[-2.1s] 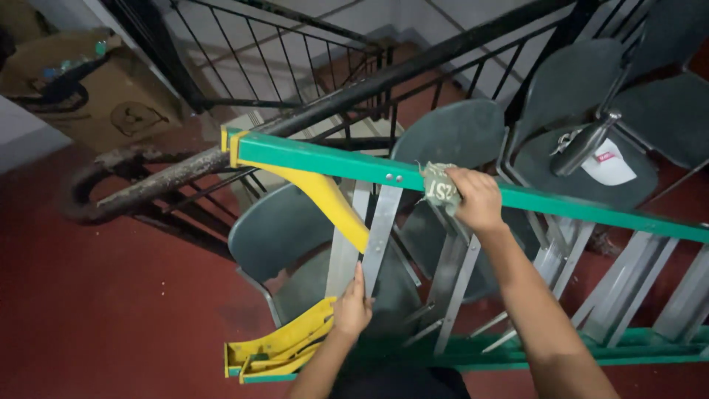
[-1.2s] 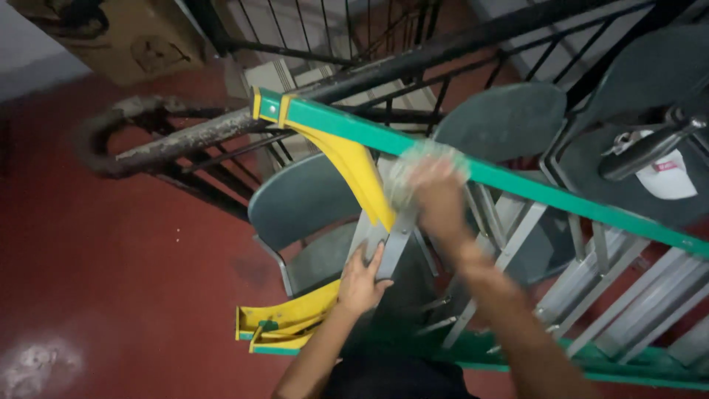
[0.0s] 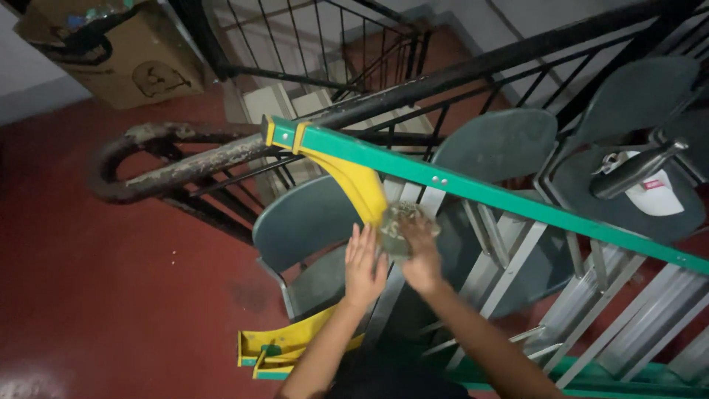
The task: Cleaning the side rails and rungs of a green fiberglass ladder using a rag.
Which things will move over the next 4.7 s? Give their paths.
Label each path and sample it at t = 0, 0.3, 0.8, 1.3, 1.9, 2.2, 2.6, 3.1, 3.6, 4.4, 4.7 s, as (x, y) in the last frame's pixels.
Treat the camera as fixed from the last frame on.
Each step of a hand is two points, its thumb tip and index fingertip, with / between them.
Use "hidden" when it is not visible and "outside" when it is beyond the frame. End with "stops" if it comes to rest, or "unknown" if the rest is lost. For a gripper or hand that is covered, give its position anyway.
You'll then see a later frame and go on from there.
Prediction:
green fiberglass stepladder: (501, 286) (501, 276) (501, 279) (505, 280) (500, 283) (502, 290) (494, 282) (497, 280) (498, 273) (493, 258) (489, 271)
grey-green rag with white lettering: (403, 227) (383, 182) (377, 191) (420, 214) (396, 198) (393, 188) (383, 188) (394, 241) (407, 181) (397, 262) (389, 244)
left hand: (384, 253)/(373, 226) (380, 254)/(370, 229) (382, 230)/(375, 206) (387, 248)/(381, 227) (375, 244)/(375, 232) (365, 257)/(366, 246) (377, 232)/(365, 209) (388, 245)/(377, 223) (386, 253)/(377, 231) (396, 275)/(381, 254) (389, 253)/(359, 221)
right hand: (397, 248)/(401, 221) (377, 181)/(379, 170) (378, 214)/(383, 178) (430, 231)/(417, 206) (392, 216)/(398, 198) (387, 192)/(386, 191) (376, 189)/(380, 183) (402, 259)/(406, 243) (413, 214)/(400, 180) (413, 282)/(393, 271) (407, 237)/(385, 228)

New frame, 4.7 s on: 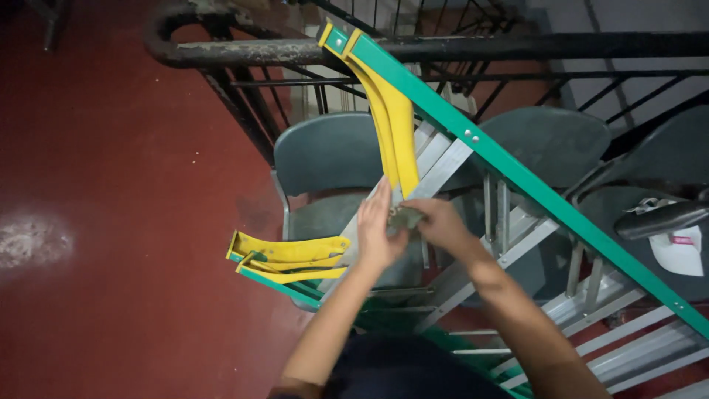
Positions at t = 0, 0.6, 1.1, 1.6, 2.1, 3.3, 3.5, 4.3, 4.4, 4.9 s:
green fiberglass stepladder: (490, 272) (486, 273) (492, 275) (472, 298) (472, 300) (480, 286) (486, 284) (485, 275) (492, 273) (499, 273)
grey-green rag with white lettering: (403, 218) (415, 197) (400, 203) (359, 245) (360, 249) (343, 275) (351, 263) (333, 284) (319, 303) (325, 291)
left hand: (401, 225)/(387, 184) (423, 225)/(416, 201) (406, 228)/(409, 208) (394, 261)/(370, 242) (371, 276)/(368, 255) (354, 293)/(347, 274) (371, 279)/(361, 261) (347, 307)/(342, 285) (342, 308)/(338, 297) (350, 288)/(336, 280)
right hand: (420, 220)/(403, 204) (447, 151)/(459, 124) (423, 178)/(427, 148) (385, 212)/(372, 187) (368, 241)/(357, 220) (386, 248)/(374, 228) (390, 248)/(379, 227) (394, 243)/(373, 232) (392, 251)/(371, 238) (394, 263)/(374, 249)

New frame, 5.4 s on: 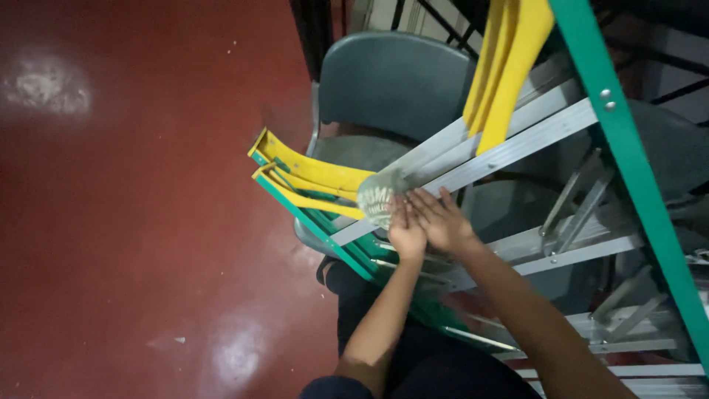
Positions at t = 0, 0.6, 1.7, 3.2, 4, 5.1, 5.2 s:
green fiberglass stepladder: (532, 260) (504, 262) (538, 257) outside outside outside outside
grey-green rag with white lettering: (380, 196) (378, 185) (429, 200) outside outside (696, 20) outside
left hand: (408, 207)/(401, 197) (383, 220)/(387, 215) (420, 209)/(421, 187) outside outside outside outside
right hand: (421, 223)/(411, 204) (392, 230)/(379, 206) (449, 194)/(466, 193) outside outside (682, 16)/outside (602, 21)/(625, 4)

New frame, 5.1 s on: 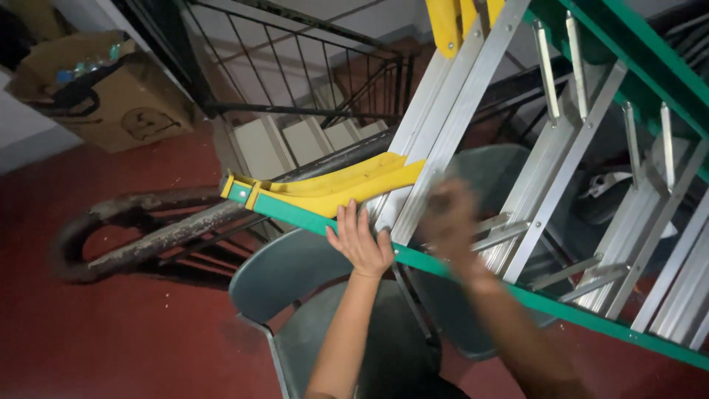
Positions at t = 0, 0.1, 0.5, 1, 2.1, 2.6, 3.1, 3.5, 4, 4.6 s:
green fiberglass stepladder: (554, 177) (552, 184) (519, 188) (502, 189) (536, 201) (556, 209) (562, 212) (561, 219) (562, 217) (587, 200)
grey-green rag with white lettering: (441, 208) (400, 216) (386, 208) (353, 230) (405, 203) (427, 165) (450, 276) (493, 303) (508, 306) (548, 326)
left hand: (384, 228)/(365, 209) (375, 233)/(358, 212) (286, 198)/(275, 176) (271, 197)/(268, 173) (385, 235)/(374, 211) (387, 249)/(374, 225) (391, 250)/(381, 226) (392, 249)/(389, 229) (393, 248)/(393, 230) (361, 254)/(317, 271)
right hand: (431, 210)/(437, 194) (387, 250)/(390, 239) (363, 235)/(371, 209) (349, 268)/(346, 243) (377, 237)/(376, 210) (400, 190)/(409, 163) (443, 310)/(441, 287) (483, 305)/(493, 297) (487, 314)/(501, 297) (535, 329)/(532, 304)

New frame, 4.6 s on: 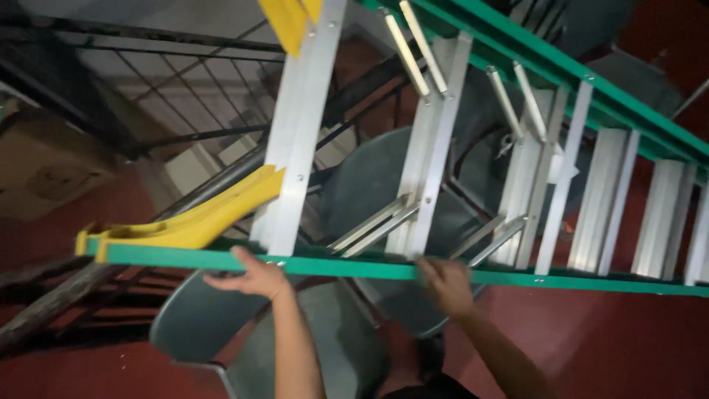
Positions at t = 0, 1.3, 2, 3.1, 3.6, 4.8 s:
green fiberglass stepladder: (438, 150) (439, 145) (372, 53) (353, 38) (370, 41) (376, 56)
grey-green rag with white lettering: (434, 272) (459, 269) (373, 181) (352, 151) (331, 135) (337, 166)
left hand: (236, 248)/(203, 275) (314, 241)/(322, 229) (235, 136)/(225, 134) (263, 88)/(262, 69) (263, 82)/(263, 65) (255, 116)/(250, 93)
right hand: (426, 278)/(417, 256) (459, 274)/(458, 254) (359, 193)/(367, 178) (329, 175)/(336, 144) (321, 145)/(314, 122) (342, 186)/(323, 169)

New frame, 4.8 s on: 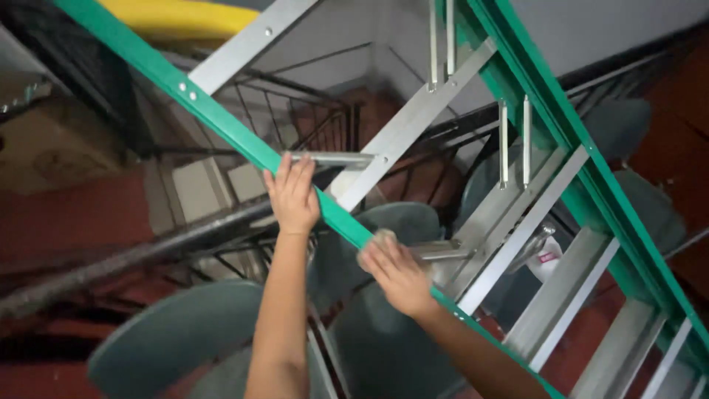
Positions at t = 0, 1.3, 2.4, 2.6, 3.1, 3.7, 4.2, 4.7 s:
green fiberglass stepladder: (443, 155) (478, 96) (432, 86) (439, 94) (420, 89) (422, 72) (435, 87) (438, 75)
grey-green rag with white lettering: (380, 248) (340, 165) (216, 79) (190, 52) (143, 7) (119, 5) (223, 99) (297, 156)
left hand: (311, 182)/(313, 160) (378, 187)/(341, 180) (266, 95)/(227, 98) (211, 47)/(195, 50) (163, 11)/outside (150, 16)/(151, 4) (245, 111)/(255, 75) (316, 167)/(312, 143)
right hand: (381, 269)/(366, 249) (390, 191)/(385, 163) (247, 136)/(238, 88) (244, 135)/(234, 86) (241, 122)/(241, 70) (229, 128)/(232, 97) (238, 113)/(231, 82) (309, 174)/(297, 157)

